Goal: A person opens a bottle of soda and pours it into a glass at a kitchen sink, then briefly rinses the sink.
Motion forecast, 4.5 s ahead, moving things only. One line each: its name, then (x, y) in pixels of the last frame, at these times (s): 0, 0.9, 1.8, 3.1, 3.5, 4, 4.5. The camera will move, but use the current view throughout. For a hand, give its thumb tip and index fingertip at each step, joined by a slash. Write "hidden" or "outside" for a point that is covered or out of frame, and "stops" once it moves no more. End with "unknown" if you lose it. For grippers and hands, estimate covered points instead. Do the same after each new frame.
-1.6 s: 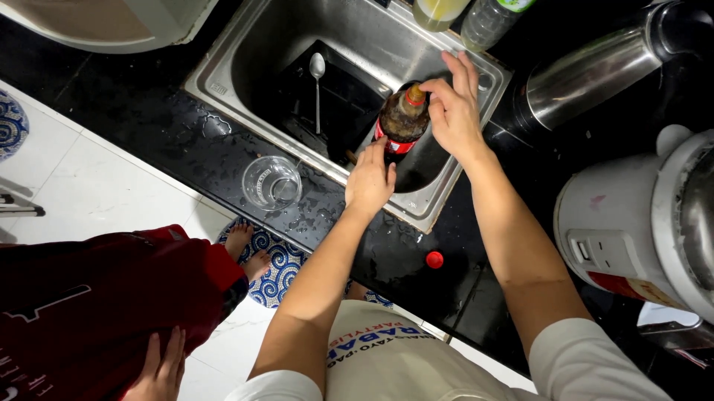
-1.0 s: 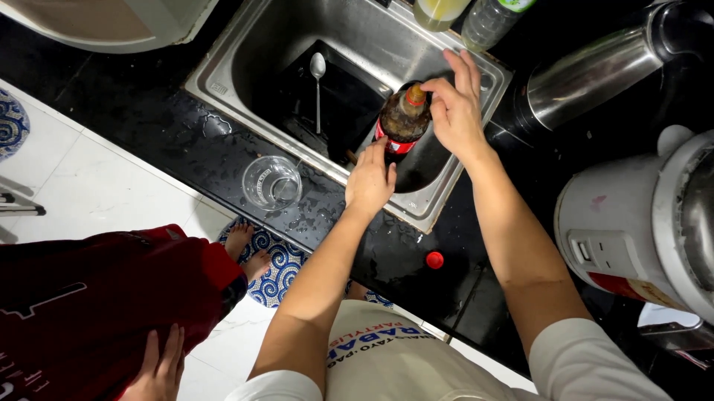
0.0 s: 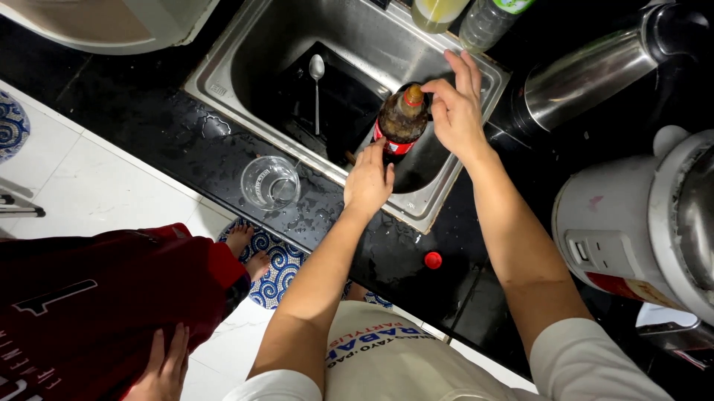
right hand: (442, 96)/(424, 92) (438, 97)/(420, 94) (438, 95)/(420, 93) (440, 95)/(423, 89) (446, 95)/(432, 87) (442, 108)/(438, 99) (437, 119)/(439, 105)

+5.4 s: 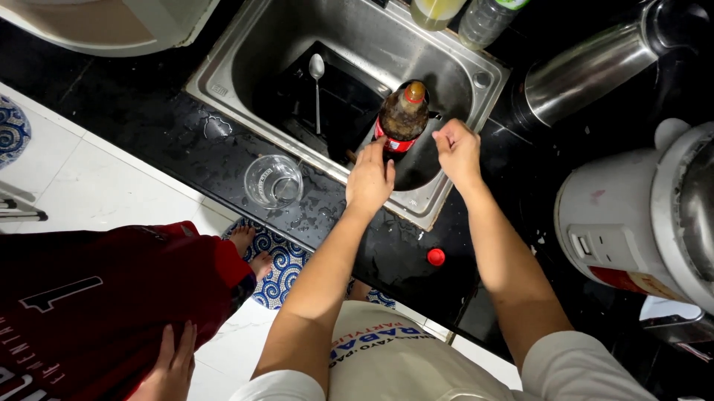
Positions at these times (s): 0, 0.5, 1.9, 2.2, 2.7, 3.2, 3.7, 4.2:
right hand: (436, 133)/(442, 140) (433, 148)/(433, 147) (429, 155)/(428, 149) stops

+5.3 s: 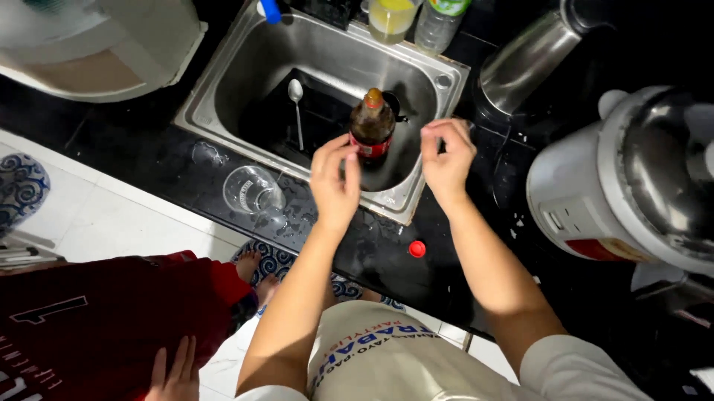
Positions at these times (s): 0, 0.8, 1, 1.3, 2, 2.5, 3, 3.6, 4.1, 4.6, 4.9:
clear drinking glass: (254, 193) (254, 193) (254, 193) (254, 193) (251, 183) (243, 183) stops
left hand: (352, 154)/(357, 151) (370, 252)/(356, 210) (341, 301)/(324, 264) (286, 355)/(254, 329) (290, 344)/(270, 319) (326, 263)/(320, 244) (380, 174)/(347, 141) (387, 154)/(347, 128) (392, 150)/(359, 116) stops
right hand: (427, 130)/(424, 138) (405, 207)/(414, 174) (397, 228)/(406, 198) (361, 247)/(366, 214) (250, 206)/(275, 151) (289, 199)/(305, 147) (385, 157)/(406, 121) (378, 154)/(388, 113) (377, 156)/(385, 117) stops

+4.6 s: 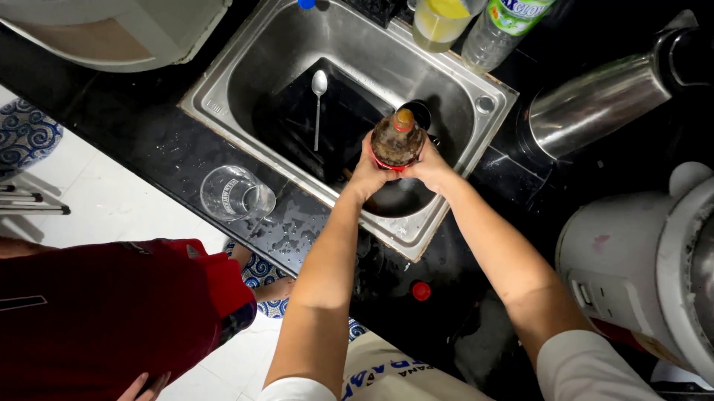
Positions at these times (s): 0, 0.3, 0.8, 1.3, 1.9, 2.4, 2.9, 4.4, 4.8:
cola bottle with red label: (398, 143) (398, 143) (397, 145) (393, 145) (378, 146) (361, 149) (345, 154) (324, 152) (324, 153)
left hand: (410, 173)/(382, 127) (411, 172)/(381, 126) (412, 173)/(379, 128) (409, 174)/(375, 130) (396, 177)/(353, 133) (379, 182)/(330, 145) (374, 180)/(323, 152) (358, 170)/(366, 154) (356, 169)/(365, 152)
right hand: (393, 180)/(404, 137) (393, 181)/(405, 137) (392, 180)/(402, 138) (388, 183)/(401, 135) (382, 186)/(384, 131) (377, 193)/(369, 129) (362, 194)/(349, 132) (357, 177)/(335, 132) (355, 178)/(333, 129)

